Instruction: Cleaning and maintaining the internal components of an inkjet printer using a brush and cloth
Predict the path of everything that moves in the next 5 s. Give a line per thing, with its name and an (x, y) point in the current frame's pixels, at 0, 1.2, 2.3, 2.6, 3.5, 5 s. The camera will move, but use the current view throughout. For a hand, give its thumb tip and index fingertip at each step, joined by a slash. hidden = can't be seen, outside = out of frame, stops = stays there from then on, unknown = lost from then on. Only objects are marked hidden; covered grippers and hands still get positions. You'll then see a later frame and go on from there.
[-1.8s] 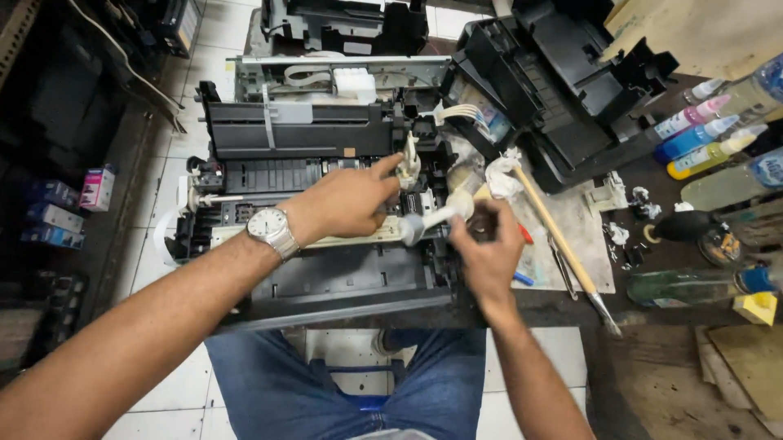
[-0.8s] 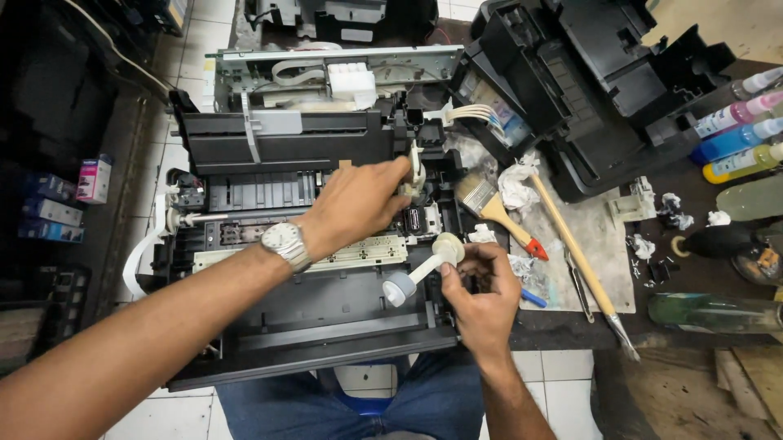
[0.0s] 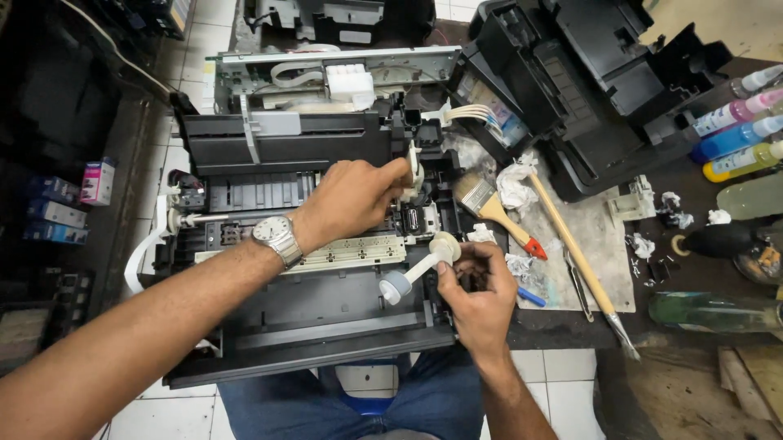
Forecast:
white pickup roller shaft with gears and grey rubber wheel: (422, 266) (406, 249) (381, 245) (375, 224) (396, 242) (374, 177)
left hand: (395, 191)/(402, 183) (335, 148)/(365, 137) (346, 173)/(384, 178) (362, 167)/(384, 166) (382, 155)/(393, 93) (386, 157)/(393, 98)
right hand: (443, 263)/(460, 250) (421, 242)/(437, 226) (395, 234)/(403, 215) (390, 219)/(405, 204) (410, 238)/(426, 224) (388, 179)/(412, 177)

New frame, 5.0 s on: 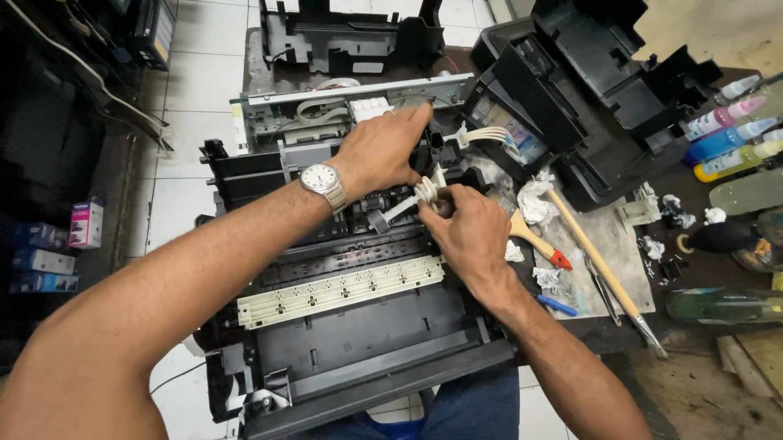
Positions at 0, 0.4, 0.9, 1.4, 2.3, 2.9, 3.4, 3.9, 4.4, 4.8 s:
white pickup roller shaft with gears and grey rubber wheel: (405, 205) (405, 202) (403, 197) (403, 202) (477, 189) (453, 147) (446, 145) (442, 147) (438, 184) (409, 236)
left hand: (416, 185)/(422, 129) (412, 182)/(441, 112) (412, 179)/(437, 130) (411, 181)/(441, 140) (414, 185)/(443, 142) (403, 179)/(408, 150) (351, 184)/(360, 174) (338, 191)/(347, 186) (339, 192)/(351, 183) (339, 189)/(351, 180)
right hand: (420, 206)/(442, 202) (420, 201)/(439, 197) (417, 202)/(436, 206) (417, 210)/(433, 213) (482, 187)/(476, 183) (449, 153)/(445, 164) (449, 154)/(443, 158) (446, 154)/(441, 157) (455, 189)/(469, 181) (430, 238)/(447, 227)

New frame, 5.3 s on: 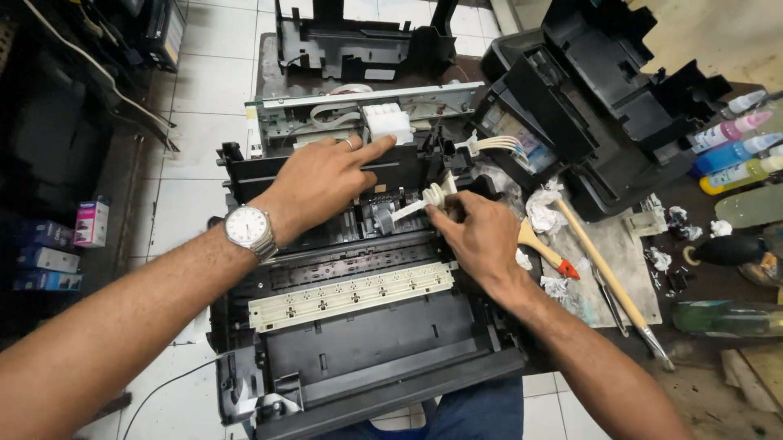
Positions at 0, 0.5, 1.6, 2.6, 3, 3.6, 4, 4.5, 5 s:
white pickup roller shaft with gears and grey rubber wheel: (411, 208) (411, 209) (428, 214) (587, 260) (589, 298) (633, 239) (620, 245) stops
right hand: (431, 212)/(448, 210) (432, 216)/(447, 214) (444, 217)/(460, 208) (591, 246)/(604, 251) (608, 296)/(619, 283) (649, 241)/(663, 252) (632, 251)/(641, 269) (632, 244)/(651, 269) (649, 232)/(665, 270)

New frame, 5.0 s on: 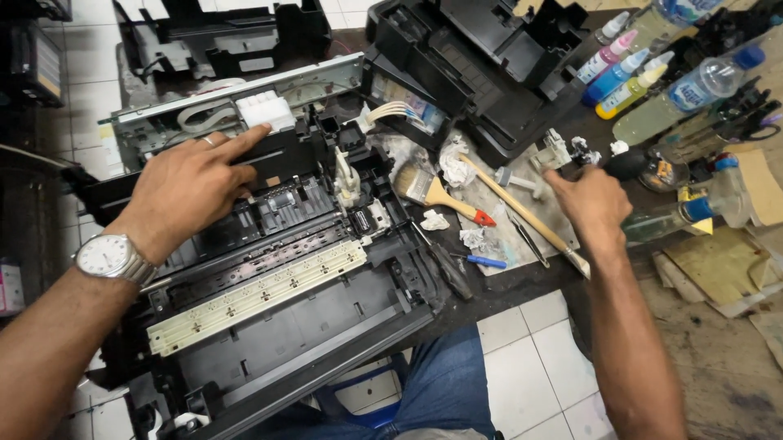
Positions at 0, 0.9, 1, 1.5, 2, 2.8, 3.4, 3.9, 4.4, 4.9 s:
small crumpled white tissue: (434, 221) (444, 204) (424, 192) (305, 177) (304, 172) (306, 180) (311, 174) (315, 169) (309, 183) (469, 236)
left hand: (247, 189)/(252, 182) (238, 192)/(240, 188) (237, 193)/(243, 187) (236, 194)/(248, 182) (232, 195)/(250, 183) (231, 195)/(247, 185) (232, 196)/(250, 183) (233, 193)/(248, 186) (234, 190)/(245, 189) (236, 197)/(238, 191)
right hand: (545, 167)/(566, 199) (443, 207)/(446, 193) (418, 202)/(422, 179) (300, 181)/(300, 178) (298, 181)/(309, 181) (301, 185)/(302, 180) (304, 183)/(305, 183) (316, 175)/(319, 167) (310, 187)/(309, 186) (474, 233)/(477, 225)

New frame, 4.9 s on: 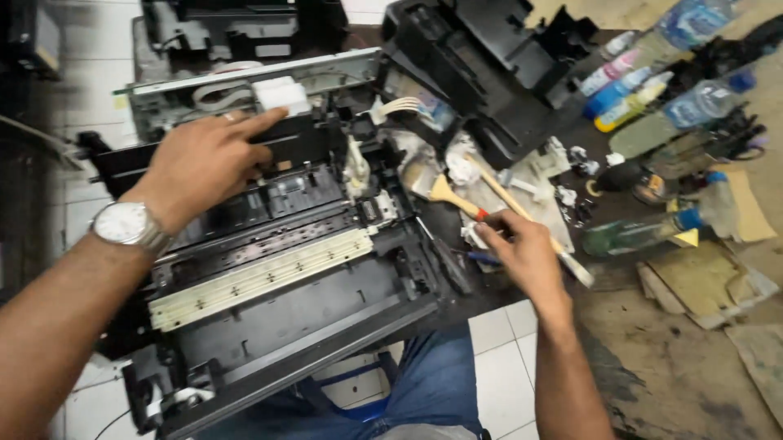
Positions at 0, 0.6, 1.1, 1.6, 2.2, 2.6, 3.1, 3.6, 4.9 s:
white pickup roller shaft with gears and grey rubber wheel: (524, 185) (524, 185) (526, 186) (532, 158) (323, 186) (320, 187) (323, 187) (324, 188) (318, 175)
small crumpled white tissue: (472, 233) (453, 229) stops
left hand: (251, 178)/(254, 172) (260, 172)/(274, 157) (255, 177)/(254, 170) (254, 175)/(255, 169) (254, 175)/(258, 167) (252, 175)/(262, 166) (250, 167)/(263, 165) (252, 167)/(262, 162) (258, 160)/(266, 163)
right hand: (480, 228)/(483, 222) (556, 179)/(573, 190) (537, 188)/(558, 196) (549, 166)/(568, 160) (336, 184)/(357, 169) (335, 185)/(351, 175) (337, 186)/(358, 176) (341, 186)/(356, 180) (327, 174)/(353, 179)

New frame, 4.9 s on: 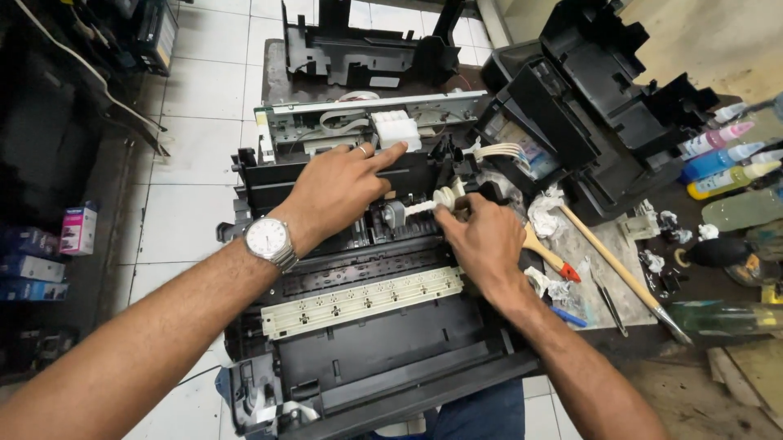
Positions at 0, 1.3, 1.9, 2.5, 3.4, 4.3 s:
left hand: (376, 189)/(381, 193) (385, 192)/(388, 189) (375, 208)/(372, 192) (380, 202)/(376, 186) (391, 195)/(384, 195) (363, 204)/(387, 197)
right hand: (434, 211)/(453, 217) (435, 218)/(453, 219) (442, 213)/(453, 219) (440, 210)/(455, 222) (434, 207)/(462, 214) (446, 195)/(471, 214)

